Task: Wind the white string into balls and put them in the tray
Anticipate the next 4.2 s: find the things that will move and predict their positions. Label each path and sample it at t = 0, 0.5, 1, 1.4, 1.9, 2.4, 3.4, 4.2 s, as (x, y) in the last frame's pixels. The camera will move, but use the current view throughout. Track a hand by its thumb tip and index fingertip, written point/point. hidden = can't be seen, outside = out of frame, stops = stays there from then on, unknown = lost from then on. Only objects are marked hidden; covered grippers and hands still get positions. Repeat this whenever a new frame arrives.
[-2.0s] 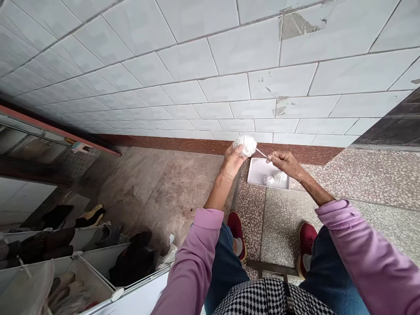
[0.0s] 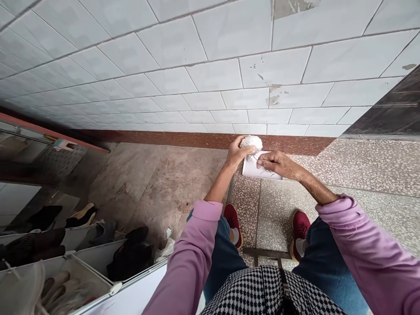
large white string ball: (251, 145) (266, 161) (261, 151) (253, 151) (259, 149) (256, 154) (247, 145) (258, 150)
left hand: (256, 147)/(250, 139) (265, 159)/(268, 155) (261, 154)/(258, 144) (259, 155)/(251, 144) (256, 151)/(259, 141) (262, 156)/(259, 147) (253, 148)/(247, 138) (257, 152)/(259, 144)
right hand: (256, 161)/(262, 169) (266, 143)/(272, 152) (263, 143)/(271, 152) (260, 151)/(265, 159) (262, 143)/(270, 152) (261, 147)/(268, 155) (254, 154)/(260, 162) (263, 144)/(267, 155)

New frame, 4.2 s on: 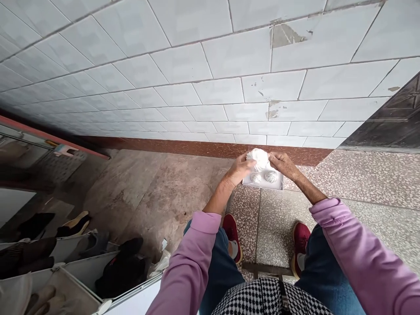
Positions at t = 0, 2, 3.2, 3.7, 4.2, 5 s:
large white string ball: (259, 160) (242, 160) (252, 170) (243, 154) (255, 167) (250, 167)
left hand: (257, 162)/(259, 154) (248, 158)/(240, 157) (253, 165)/(253, 166) (242, 152)/(243, 149) (255, 162)/(255, 162) (248, 169)/(250, 159)
right hand: (263, 155)/(267, 165) (244, 166)/(249, 175) (251, 153)/(261, 161) (248, 162)/(254, 168) (254, 151)/(264, 159) (249, 150)/(259, 160)

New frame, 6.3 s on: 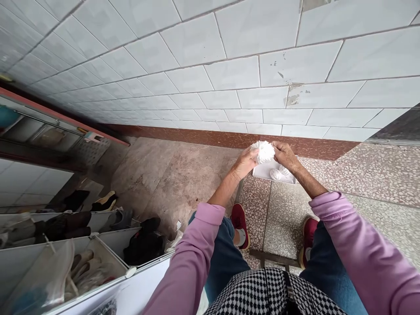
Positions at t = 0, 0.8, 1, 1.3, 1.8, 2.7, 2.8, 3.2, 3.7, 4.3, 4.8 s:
large white string ball: (264, 152) (262, 159) (265, 159) (251, 147) (267, 160) (252, 149) (258, 157) (270, 158) (251, 143) (265, 153) (254, 148)
left hand: (260, 150)/(263, 148) (264, 156)/(263, 153) (260, 152)/(265, 151) (253, 146)/(250, 140) (264, 154)/(270, 156) (257, 155)/(252, 143) (260, 160)/(259, 149) (274, 159)/(271, 150) (255, 141)/(248, 137) (260, 152)/(263, 146) (261, 153)/(253, 142)
right hand: (265, 145)/(274, 153) (266, 144)/(277, 152) (264, 144)/(275, 153) (255, 160)/(262, 168) (268, 142)/(278, 153) (259, 153)/(264, 162) (264, 146)/(270, 156) (271, 140)/(282, 149) (258, 155)/(264, 164) (266, 145)/(276, 154) (261, 150)/(266, 158)

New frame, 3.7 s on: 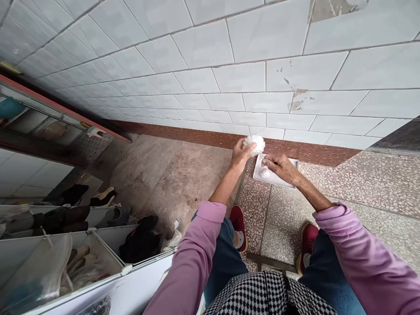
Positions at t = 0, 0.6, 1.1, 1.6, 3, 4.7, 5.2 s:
large white string ball: (255, 145) (268, 156) (257, 151) (263, 147) (266, 162) (251, 143) (241, 140)
left hand: (258, 144)/(252, 139) (263, 155)/(266, 149) (263, 156)/(256, 145) (262, 149)/(262, 141) (267, 163)/(267, 155) (238, 137)/(253, 129) (226, 137)/(237, 132)
right hand: (261, 158)/(266, 167) (270, 149)/(279, 157) (265, 154)/(268, 161) (265, 154)/(273, 160) (270, 148)/(280, 158) (282, 163)/(281, 165) unknown

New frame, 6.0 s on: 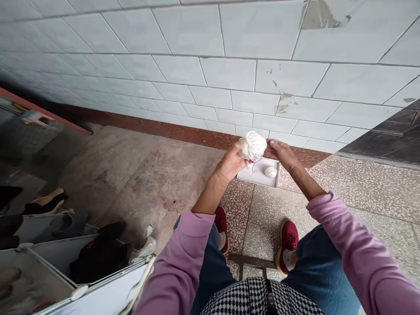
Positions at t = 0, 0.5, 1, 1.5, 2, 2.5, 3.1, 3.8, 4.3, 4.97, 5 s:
large white string ball: (253, 146) (255, 150) (264, 164) (254, 149) (262, 164) (248, 149) (245, 152) (232, 141) (243, 153) (257, 163) (256, 161)
left hand: (247, 139)/(251, 140) (257, 147)/(250, 141) (263, 152)/(263, 160) (257, 153)/(250, 142) (266, 169)/(262, 156) (243, 143)/(246, 142) (253, 155)/(242, 146) (223, 133)/(230, 133) (246, 162)/(245, 145) (259, 165)/(257, 153) (258, 162)/(255, 151)
right hand: (267, 140)/(264, 145) (258, 165)/(257, 172) (272, 147)/(275, 158) (255, 164)/(258, 172) (267, 150)/(274, 162) (249, 164)/(249, 169) (248, 165)/(251, 175) (261, 152)/(261, 160) (254, 160)/(254, 170) (263, 148)/(266, 158) (263, 148)/(265, 158)

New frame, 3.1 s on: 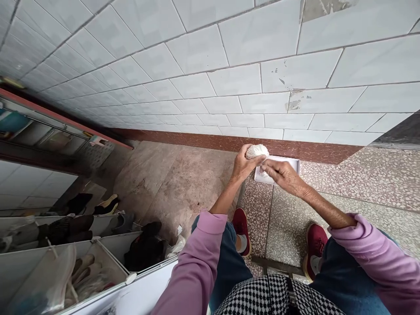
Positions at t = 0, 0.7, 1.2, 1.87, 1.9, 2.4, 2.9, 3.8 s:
large white string ball: (257, 153) (243, 144) (255, 155) (270, 163) (268, 161) (256, 154) (270, 163) (274, 168)
left hand: (265, 155)/(254, 147) (233, 138)/(241, 136) (259, 163)/(256, 147) (272, 165)/(269, 153) (270, 163)/(268, 151) (265, 160)/(254, 148) (266, 161)/(267, 153) (271, 165)/(274, 158)
right hand: (261, 167)/(265, 176) (273, 152)/(275, 160) (266, 161)/(268, 171) (275, 148)/(280, 157) (275, 148)/(279, 157) (267, 160)/(268, 169) (272, 151)/(280, 161) (274, 149)/(287, 158)

